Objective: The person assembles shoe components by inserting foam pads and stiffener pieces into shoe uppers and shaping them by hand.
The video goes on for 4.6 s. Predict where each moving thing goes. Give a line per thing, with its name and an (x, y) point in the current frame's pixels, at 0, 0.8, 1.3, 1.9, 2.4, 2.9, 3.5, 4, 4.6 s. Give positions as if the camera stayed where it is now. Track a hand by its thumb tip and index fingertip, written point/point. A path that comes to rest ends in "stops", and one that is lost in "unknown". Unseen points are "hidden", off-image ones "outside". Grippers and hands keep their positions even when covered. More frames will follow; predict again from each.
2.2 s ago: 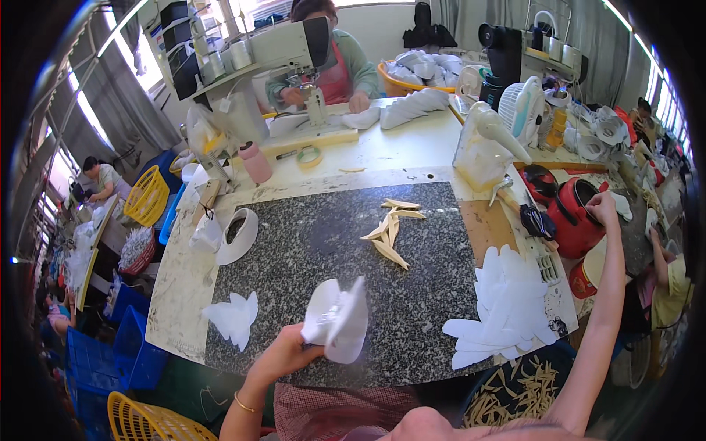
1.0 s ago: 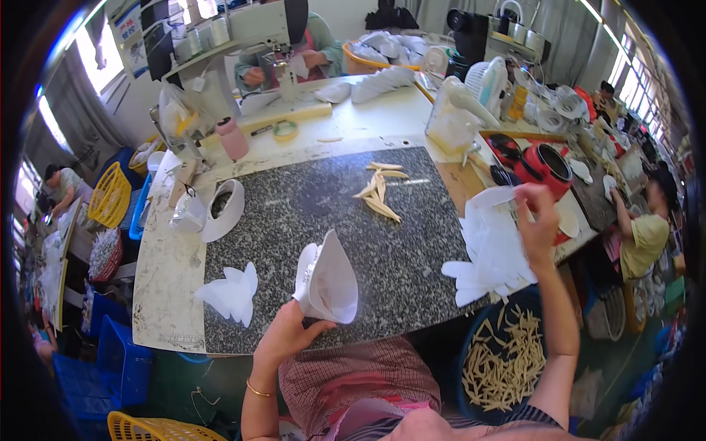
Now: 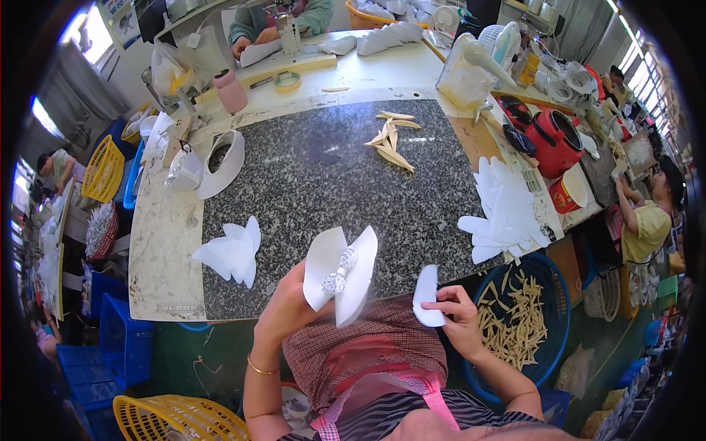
white shoe upper with glitter bow: (341, 273) (335, 281) (336, 283) (332, 296) (330, 314) (339, 259) (342, 245) (348, 241) (340, 241)
white oblong stiffener piece: (426, 297) (345, 288) hidden hidden hidden hidden hidden hidden hidden
left hand: (336, 303)/(338, 269) (333, 308)/(331, 273) (334, 306)/(332, 278) (330, 306)/(328, 276) (321, 315)/(323, 296) (325, 289)/(334, 274) (324, 276)/(334, 269) (336, 273)/(343, 260) (332, 276)/(338, 266)
right hand: (431, 314)/(424, 302) (368, 296)/(354, 281) (370, 299)/(355, 283) (364, 306)/(350, 289) (360, 326)/(355, 299) (380, 270)/(380, 259) (364, 271)/(368, 259) (365, 250)/(371, 229) (371, 274)/(351, 256)

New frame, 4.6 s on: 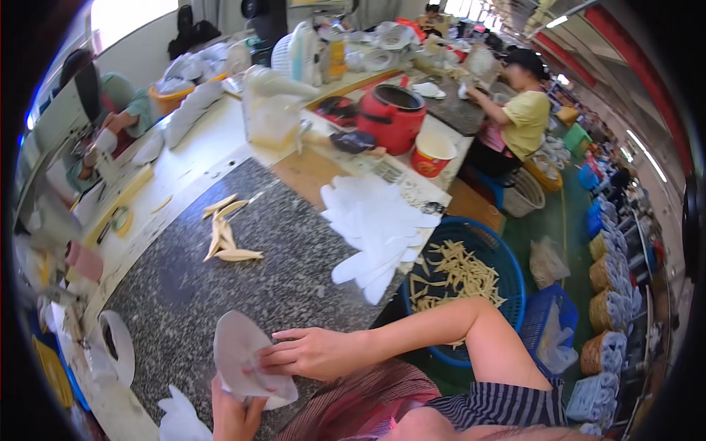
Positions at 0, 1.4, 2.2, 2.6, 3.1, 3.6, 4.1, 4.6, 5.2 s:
white shoe upper with glitter bow: (249, 361) (247, 356) (227, 371) (255, 373) (261, 383) (298, 402) (276, 392) (266, 391) (266, 389)
tan slender foam pad: (233, 207) (233, 207) (233, 207) (233, 207) (233, 207) (233, 207) (235, 203) (266, 302) hidden
left hand: (266, 393)/(264, 383) (284, 396)/(255, 383) (267, 399)/(255, 394) (274, 401)/(258, 389) (283, 408)/(268, 394) (302, 410)/(295, 397) (290, 411)/(282, 398) (283, 415)/(273, 400) (282, 410)/(269, 397)
right hand: (296, 369)/(268, 367) (324, 381)/(325, 373) (270, 288)/(257, 280) (251, 245)/(246, 238) (250, 248)/(250, 245) (249, 260)/(246, 255) (251, 203)/(240, 201) (272, 289)/(262, 283) (272, 379)/(272, 370)

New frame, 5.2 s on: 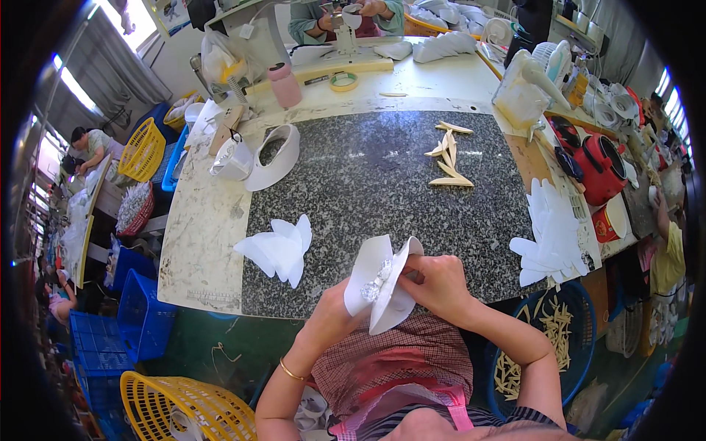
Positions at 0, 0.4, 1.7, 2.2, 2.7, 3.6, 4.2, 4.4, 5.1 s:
white shoe upper with glitter bow: (381, 282) (380, 268) (371, 295) (375, 298) (395, 232) (387, 278) (397, 278) stops
tan slender foam pad: hidden hidden (389, 288) (397, 274) hidden hidden hidden hidden hidden
left hand: (373, 308)/(376, 290) (371, 298)/(382, 284) (368, 324)/(374, 308) (366, 318)/(378, 304) (379, 314)/(387, 304) (387, 315)/(384, 283) (390, 316)/(397, 290) (397, 316)/(402, 292) (406, 306)/(393, 279)
right hand: (395, 278)/(399, 271) (395, 276)/(395, 266) (403, 331)/(387, 284) (406, 320)/(387, 293) (415, 261)/(392, 257) (401, 293)/(408, 276) (415, 324)/(421, 303) (423, 325)/(430, 309) (424, 327)/(425, 308)

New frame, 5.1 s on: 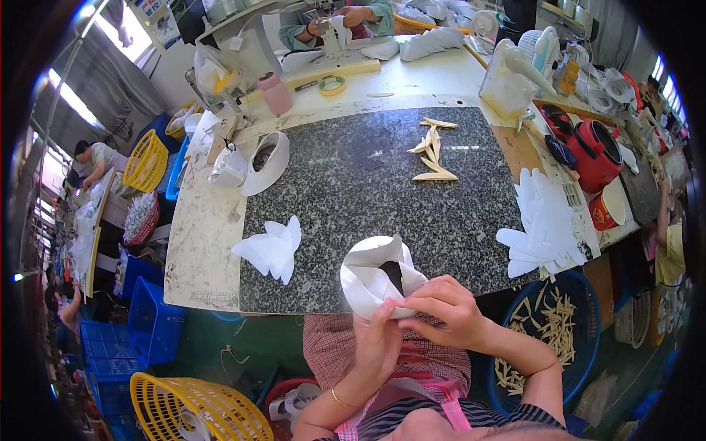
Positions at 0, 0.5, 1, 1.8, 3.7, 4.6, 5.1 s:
white shoe upper with glitter bow: (381, 277) (387, 279) (386, 285) (389, 285) (378, 269) (375, 269) (374, 258)
left hand: (389, 299)/(377, 274) (388, 302)/(391, 287) (408, 317)/(398, 300) (411, 319)/(397, 290) (387, 310)/(378, 287) (387, 309)/(370, 276) (387, 302)/(378, 285)
right hand: (407, 319)/(406, 300) (424, 314)/(421, 302) (426, 312)/(424, 300) (435, 307)/(434, 300) (399, 297)/(398, 290) (385, 299)/(384, 284) (387, 287)/(387, 280)

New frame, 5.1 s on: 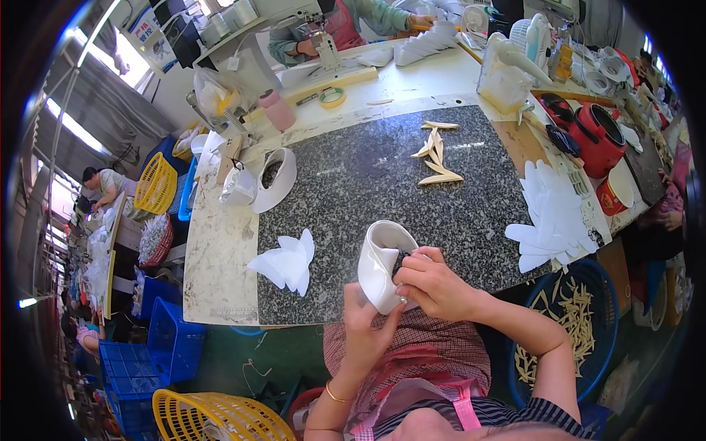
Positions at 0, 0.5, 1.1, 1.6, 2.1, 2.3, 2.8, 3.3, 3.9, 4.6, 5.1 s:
white shoe upper with glitter bow: (386, 265) (378, 276) (362, 285) (355, 291) (367, 286) (362, 283) (359, 291) (358, 291) (394, 262) (382, 258) (390, 253)
left hand: (401, 306)/(392, 291) (388, 300)/(367, 274) (375, 309)/(346, 290) (371, 316)/(343, 298) (351, 310)/(344, 280) (359, 312)/(345, 281) (355, 317)/(344, 289) (359, 320)/(346, 299) (385, 313)/(386, 304) (381, 302)/(373, 295) (403, 307)/(412, 288)
right hand: (400, 292)/(400, 286) (406, 285)/(400, 272) (381, 301)/(378, 292) (374, 308)/(373, 302) (382, 291)/(374, 280) (364, 293)/(365, 268) (367, 288)/(368, 275) (372, 313)/(371, 304) (415, 297)/(409, 292) (419, 285)/(432, 257) (402, 288)/(398, 279)

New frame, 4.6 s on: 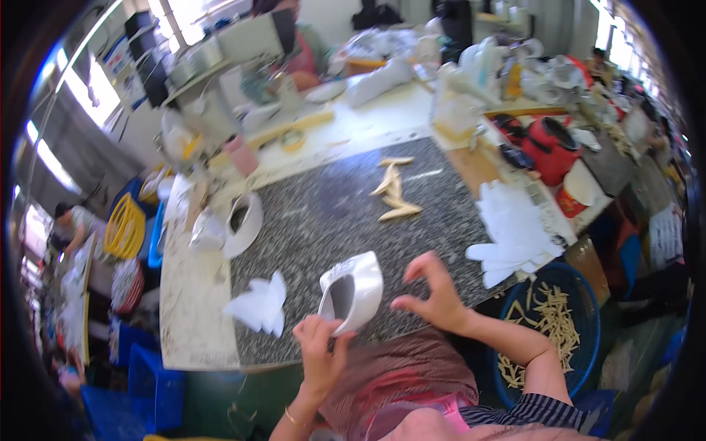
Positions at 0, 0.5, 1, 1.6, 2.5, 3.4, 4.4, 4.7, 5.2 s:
white shoe upper with glitter bow: (351, 293) (358, 288) (352, 316) (353, 315) (357, 324) (384, 305) (381, 283) (382, 295) (381, 296)
left hand: (355, 334)/(346, 328) (377, 336)/(382, 317) (365, 329)/(364, 306) (364, 327)/(363, 311) (369, 336)/(369, 315) (380, 328)/(385, 311) (356, 334)/(356, 329) (362, 343)/(360, 331) (368, 336)/(370, 331)
right hand: (389, 314)/(398, 287) (374, 319)/(368, 311) (383, 323)/(381, 316) (391, 314)/(385, 311) (397, 329)/(386, 324) (398, 315)/(377, 307) (415, 314)/(398, 302) (412, 326)/(394, 313) (405, 324)/(394, 319)

